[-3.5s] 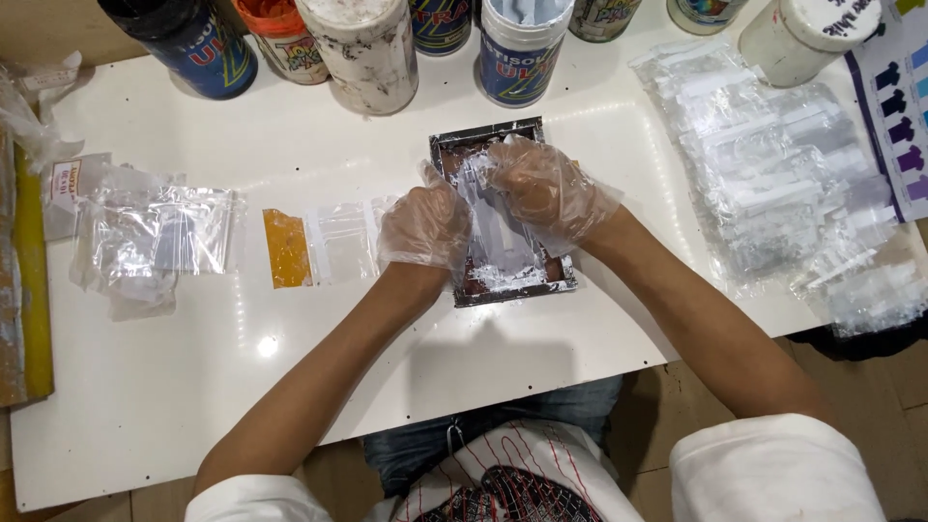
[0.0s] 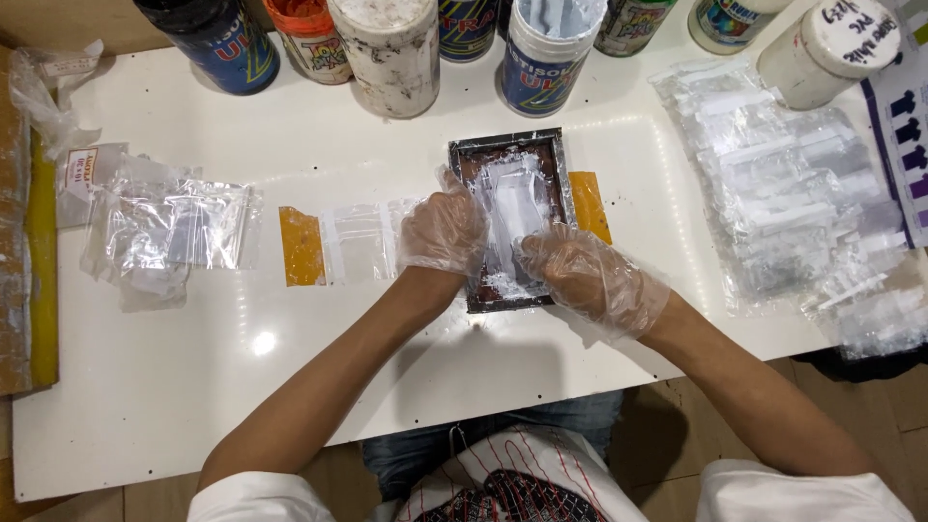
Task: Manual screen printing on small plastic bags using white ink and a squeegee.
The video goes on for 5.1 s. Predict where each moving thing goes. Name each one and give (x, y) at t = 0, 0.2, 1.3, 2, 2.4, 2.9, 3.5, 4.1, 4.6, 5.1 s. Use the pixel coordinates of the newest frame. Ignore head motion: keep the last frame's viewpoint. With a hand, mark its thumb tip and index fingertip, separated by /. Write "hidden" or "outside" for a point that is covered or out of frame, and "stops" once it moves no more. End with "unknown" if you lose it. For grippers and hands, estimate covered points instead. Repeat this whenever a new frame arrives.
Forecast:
small dark wooden printing screen: (515, 220) (518, 219) (522, 223) (525, 224) (525, 224) (528, 222) (650, 186) (534, 342) (494, 379) (497, 375)
small ink-stained squeegee: (523, 257) (526, 262) (542, 164) (532, 144) (533, 142) (533, 144) (650, 84) (462, 279) (413, 359) (413, 359)
strip of clear plastic bags with white print: (370, 242) (370, 242) (370, 242) (370, 242) (370, 242) (370, 242) (370, 242) (370, 242) (370, 242) (450, 237)
left hand: (459, 175)/(468, 238) (476, 182)/(463, 232) (506, 273)/(443, 180) (409, 193)/(398, 163) (431, 255)/(429, 194) (428, 260)/(423, 195) (428, 251)/(423, 181) (347, 207)/(359, 170) (361, 210)/(363, 199) (365, 214)/(362, 218)
right hand: (526, 251)/(523, 261) (537, 260)/(527, 272) (565, 166)/(559, 164) (556, 137)/(548, 120) (565, 165)/(579, 159) (558, 180)/(581, 182) (680, 127)/(691, 125) (506, 282)/(498, 270) (458, 329)/(433, 313) (608, 92)/(569, 70)

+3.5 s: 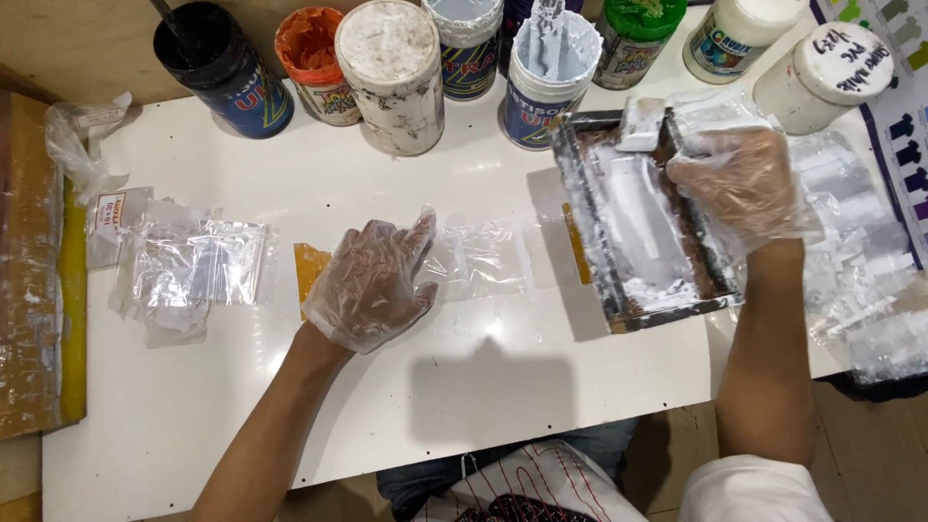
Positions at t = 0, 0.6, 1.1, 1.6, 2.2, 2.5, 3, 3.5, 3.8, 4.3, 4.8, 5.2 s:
small dark wooden printing screen: (647, 218) (536, 373) (499, 407) (505, 402) stops
small ink-stained squeegee: (641, 123) (465, 313) (424, 388) stops
strip of clear plastic bags with white print: (461, 261) (461, 261) (461, 261) (456, 272) (456, 275) (466, 281) (455, 282) (482, 267) (492, 256) (469, 253) (557, 232) (736, 235)
left hand: (432, 285)/(427, 218) (355, 245)/(366, 210) (368, 247)/(370, 235) (373, 248)/(370, 252) (370, 253)/(371, 253) (364, 257)/(355, 240) (424, 164)/(448, 140) (433, 177)/(488, 137) (449, 153)/(512, 107) (495, 166)/(565, 131) (570, 99)/(638, 60) (681, 81)/(734, 58)
right hand: (673, 161)/(683, 160) (507, 315)/(500, 303) (463, 360)/(438, 344) (597, 141)/(562, 117) (465, 215)/(449, 197) (498, 168)/(503, 185) (571, 217)/(477, 255) (552, 251)/(505, 246) (639, 257)/(563, 271) (560, 197)/(525, 176) (729, 205)/(642, 168) (764, 241)/(678, 212)

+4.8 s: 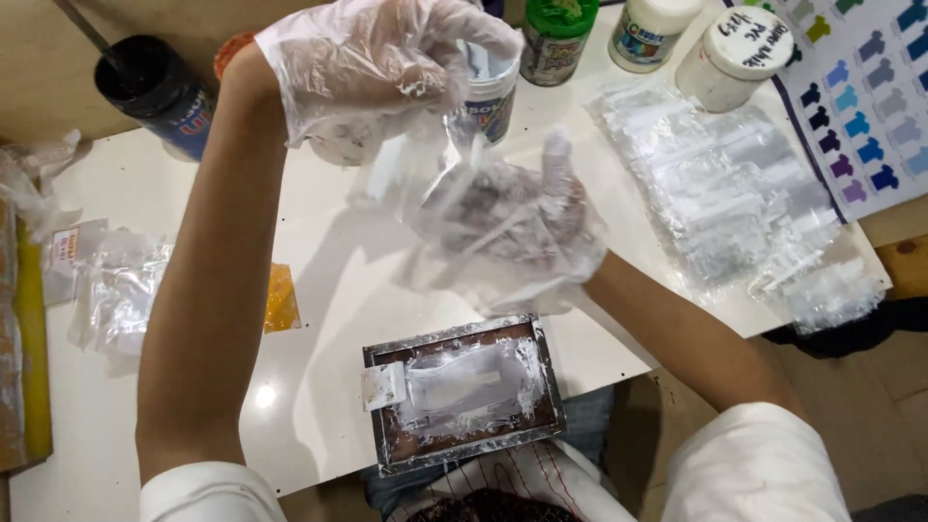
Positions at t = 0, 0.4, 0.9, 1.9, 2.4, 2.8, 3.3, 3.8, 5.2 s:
strip of clear plastic bags with white print: (457, 210) (676, 199) (770, 181) (824, 186) (666, 200) stops
left hand: (461, 93)/(517, 54) (573, 72)/(620, 48) (667, 41)/(679, 49) (708, 58)/(751, 40) (655, 150)/(674, 142) (642, 199)/(642, 198) (311, 159)/(325, 117) (159, 165)/(162, 169) (262, 163)/(270, 147)
right hand: (609, 173)/(528, 147) (667, 208)/(598, 192) (774, 218)/(764, 184) (809, 134)/(797, 127) (723, 94)/(702, 89) (696, 92)/(707, 37) (587, 10)/(581, 67) (528, 10)/(543, 12) (329, 173)/(329, 167)

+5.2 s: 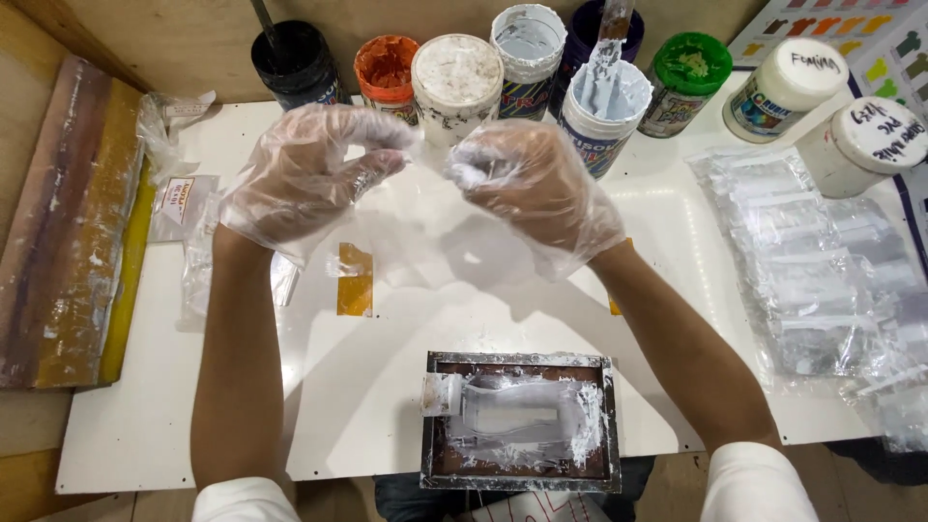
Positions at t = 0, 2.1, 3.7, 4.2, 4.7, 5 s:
strip of blank clear plastic bags: (423, 196) (531, 223) (497, 274) stops
left hand: (401, 149)/(408, 136) (418, 206)/(417, 172) (396, 257)/(382, 227) (391, 246)/(372, 227) (382, 268)/(377, 233) (373, 251)/(363, 224)
right hand: (460, 171)/(457, 165) (718, 168)/(709, 183) (639, 225)/(645, 228) (631, 212)/(648, 214) (613, 225)/(630, 226) (614, 232)/(628, 231)

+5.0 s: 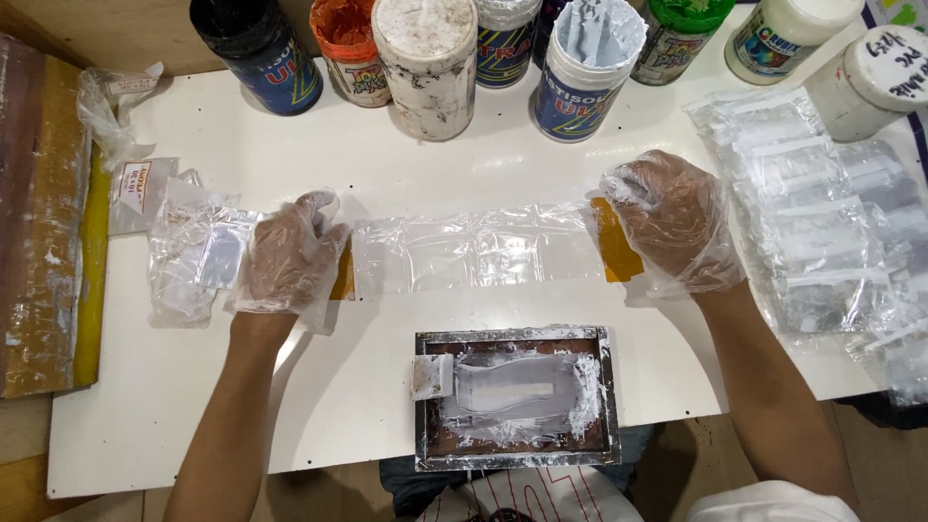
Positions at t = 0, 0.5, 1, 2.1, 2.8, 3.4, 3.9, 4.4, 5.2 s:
small dark wooden printing screen: (515, 397) (515, 397) (515, 397) (515, 397) (516, 397) (484, 346) (343, 213) (348, 219) (363, 244)
small ink-stained squeegee: (432, 376) (432, 376) (432, 376) (466, 351) (532, 266) (619, 169) (619, 169) (603, 175) (594, 181)
left hand: (346, 230)/(334, 202) (364, 240)/(332, 202) (364, 233)/(331, 201) (408, 226)/(412, 232) (484, 337)/(447, 332) (404, 308)/(411, 305) (270, 248)/(260, 300) (278, 248)/(272, 306) (321, 267)/(292, 309)
right hand: (605, 195)/(621, 193) (604, 198)/(608, 197) (580, 223)/(592, 237) (481, 339)/(449, 337) (549, 260)/(544, 233) (647, 161)/(639, 173) (642, 175)/(640, 191) (625, 181)/(624, 190) (617, 183)/(618, 196)

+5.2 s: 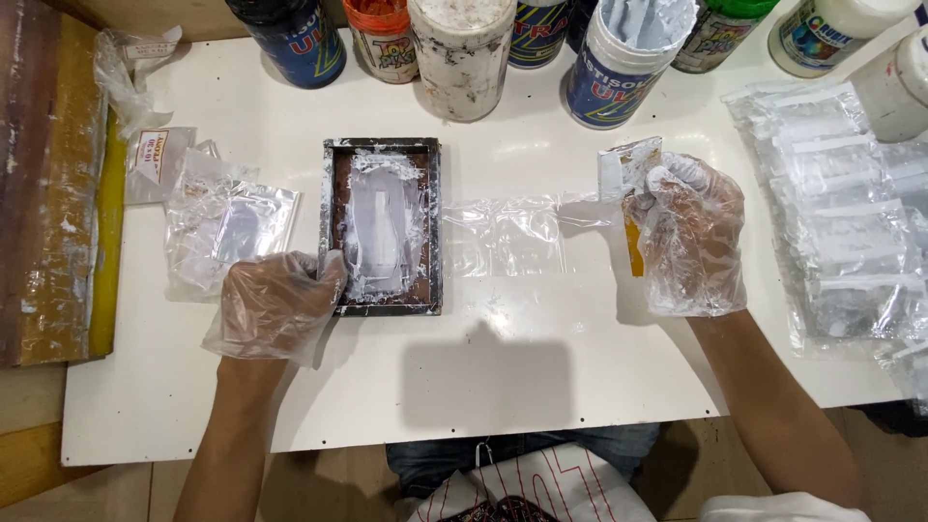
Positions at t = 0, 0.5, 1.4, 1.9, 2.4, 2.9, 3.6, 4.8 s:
small dark wooden printing screen: (381, 226) (380, 226) (353, 211) (375, 228) (378, 232) (374, 238) (367, 241) (366, 240)
small ink-stained squeegee: (629, 171) (579, 189) (596, 178) (593, 180) (596, 177) (579, 190) (430, 167) (360, 210)
left hand: (338, 249)/(308, 290) (358, 238)/(322, 246) (289, 229)/(284, 253) (336, 240)/(310, 253) (342, 232)/(309, 241) (347, 235)/(310, 231) (327, 197)/(288, 181) (321, 209)/(314, 229)
right hand: (658, 175)/(657, 189) (604, 188)/(602, 185) (626, 187)/(614, 186) (620, 190)/(609, 191) (623, 194)/(615, 188) (604, 190)/(594, 191) (451, 155)/(450, 148) (375, 224)/(371, 204)

